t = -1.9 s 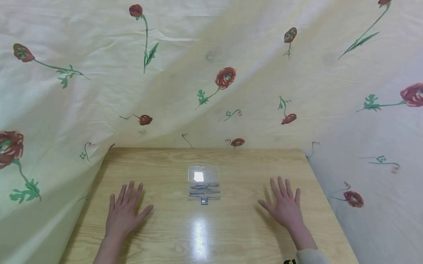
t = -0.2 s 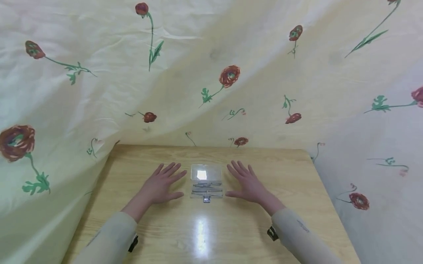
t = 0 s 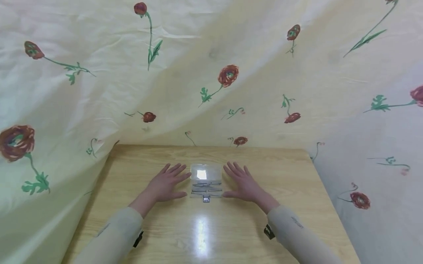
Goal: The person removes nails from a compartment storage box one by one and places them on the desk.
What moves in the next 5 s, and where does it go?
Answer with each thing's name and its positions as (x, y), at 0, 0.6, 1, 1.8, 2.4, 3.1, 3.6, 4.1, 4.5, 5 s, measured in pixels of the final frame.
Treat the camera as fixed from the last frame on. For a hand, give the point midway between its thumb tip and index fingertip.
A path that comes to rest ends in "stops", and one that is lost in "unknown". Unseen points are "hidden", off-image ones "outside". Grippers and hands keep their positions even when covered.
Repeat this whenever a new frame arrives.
left hand: (195, 184) (202, 183) (205, 184) (207, 183) (209, 181) (210, 183) (209, 184) (209, 185) stops
right hand: (231, 181) (227, 186) (226, 186) (225, 187) (224, 186) stops

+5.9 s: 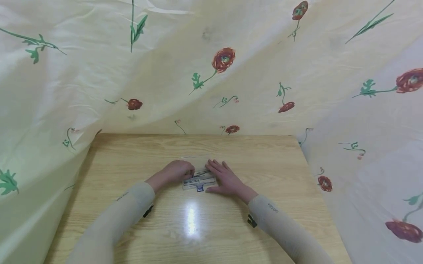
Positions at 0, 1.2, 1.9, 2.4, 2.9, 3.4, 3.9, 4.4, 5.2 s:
thin metal nail: hidden hidden (192, 173) (178, 167) (166, 163) stops
left hand: (198, 177) (197, 179) (195, 175) (182, 168) (170, 164) (168, 162) (168, 162) (171, 163) (191, 171)

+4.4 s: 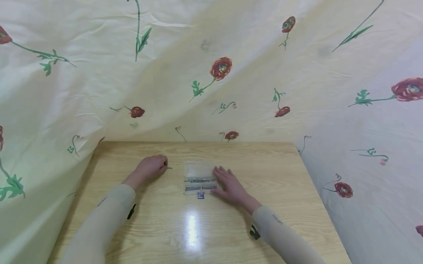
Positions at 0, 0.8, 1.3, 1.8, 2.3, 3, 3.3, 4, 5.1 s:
thin metal nail: hidden hidden hidden hidden (198, 182) (197, 182) (198, 180) (176, 170) (164, 172)
left hand: (172, 167) (191, 175) (200, 182) (200, 182) (199, 183) (200, 182) (201, 178) (177, 171) (166, 172)

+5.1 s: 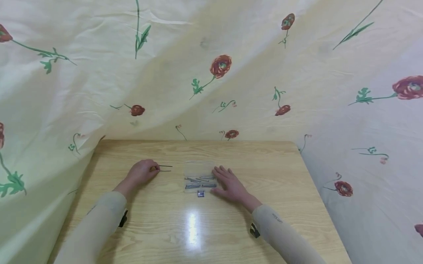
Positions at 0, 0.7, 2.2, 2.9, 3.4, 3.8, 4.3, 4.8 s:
left hand: (166, 171) (167, 172) (189, 173) (204, 180) stops

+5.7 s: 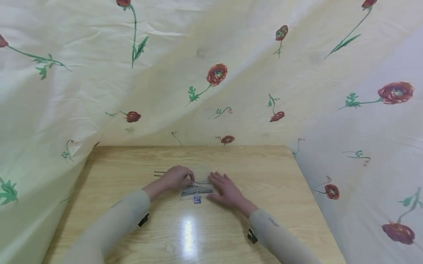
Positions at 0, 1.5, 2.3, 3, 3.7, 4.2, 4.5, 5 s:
thin metal nail: (198, 183) (161, 180) stops
left hand: (200, 183) (167, 181) (167, 180) (188, 180) (198, 187) stops

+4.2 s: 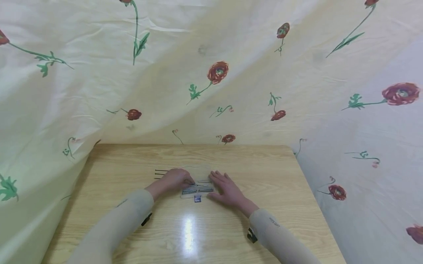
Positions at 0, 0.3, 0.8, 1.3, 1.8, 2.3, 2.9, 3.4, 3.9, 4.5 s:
thin metal nail: hidden hidden hidden hidden (184, 176) (160, 180) (162, 183) stops
left hand: (198, 186) (199, 186) (199, 187) (198, 187) (192, 178) (167, 182) (170, 184) (170, 182) (168, 182) (171, 179)

